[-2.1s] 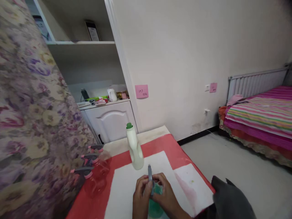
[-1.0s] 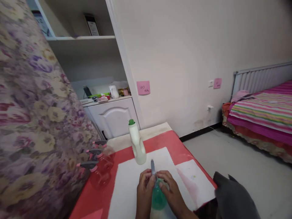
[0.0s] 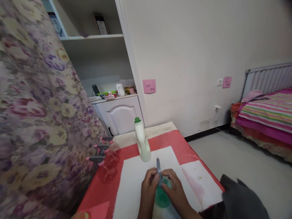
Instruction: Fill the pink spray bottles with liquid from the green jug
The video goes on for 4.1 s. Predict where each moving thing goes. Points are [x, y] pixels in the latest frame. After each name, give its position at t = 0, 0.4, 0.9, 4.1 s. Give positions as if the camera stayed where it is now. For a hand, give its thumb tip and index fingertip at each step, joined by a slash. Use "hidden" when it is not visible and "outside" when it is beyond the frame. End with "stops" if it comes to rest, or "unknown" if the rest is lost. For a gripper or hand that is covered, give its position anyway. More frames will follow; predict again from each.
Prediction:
green spray bottle: [162, 195] [162, 195] [161, 192] [171, 132]
left hand: [159, 174]/[160, 174] [159, 174]/[160, 174] [150, 182]/[157, 178] unknown
right hand: [162, 184]/[161, 177] [163, 185]/[163, 177] [167, 202]/[167, 180] [177, 139]/[179, 134]

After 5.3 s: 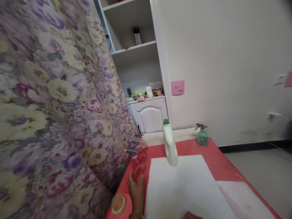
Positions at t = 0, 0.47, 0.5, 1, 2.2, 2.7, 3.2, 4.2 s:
pink spray bottle body: [138, 168] [152, 181] [153, 182] [176, 204] [184, 209] [182, 205] [182, 207] [185, 212]
grey and pink spray head with tube: [132, 152] [145, 163] [146, 164] [166, 181] [175, 184] [173, 185] [174, 186] [176, 188]

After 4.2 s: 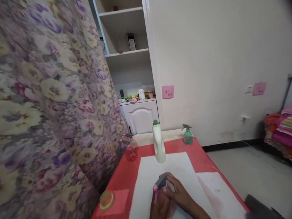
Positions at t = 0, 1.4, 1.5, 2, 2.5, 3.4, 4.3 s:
pink spray bottle body: [167, 201] [167, 202] [167, 202] [169, 199] [167, 198] [167, 199] [164, 191]
grey and pink spray head with tube: [161, 181] [163, 182] [164, 182] [165, 178] [156, 168] [141, 160] [144, 173]
left hand: [167, 197]/[163, 186] [163, 189]/[163, 177] [164, 188]/[165, 177] [169, 184]/[165, 179] [160, 172]/[157, 166] [139, 163]/[140, 160] [143, 175]/[144, 167]
right hand: [163, 190]/[160, 185] [166, 216]/[165, 182] [166, 216]/[164, 182] [167, 215]/[166, 182] [167, 215]/[166, 184] [168, 212]/[166, 185] [164, 198]/[167, 182]

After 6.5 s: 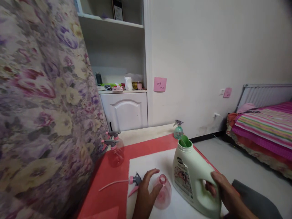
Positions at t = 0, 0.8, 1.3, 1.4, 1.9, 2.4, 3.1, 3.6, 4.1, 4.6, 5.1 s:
pale green jug: [194, 179] [191, 175] [206, 184] [209, 183] [209, 179] [205, 176] [204, 174] [203, 174] stops
left hand: [159, 182]/[158, 173] [166, 182]/[168, 176] [165, 182]/[167, 177] [165, 181]/[167, 176] [164, 180]/[166, 175] stops
right hand: [212, 171]/[215, 194] [201, 166]/[206, 178] [204, 173]/[211, 175] [205, 173]/[211, 172] [203, 175]/[197, 168] [201, 171]/[194, 159] [197, 173]/[188, 160] stops

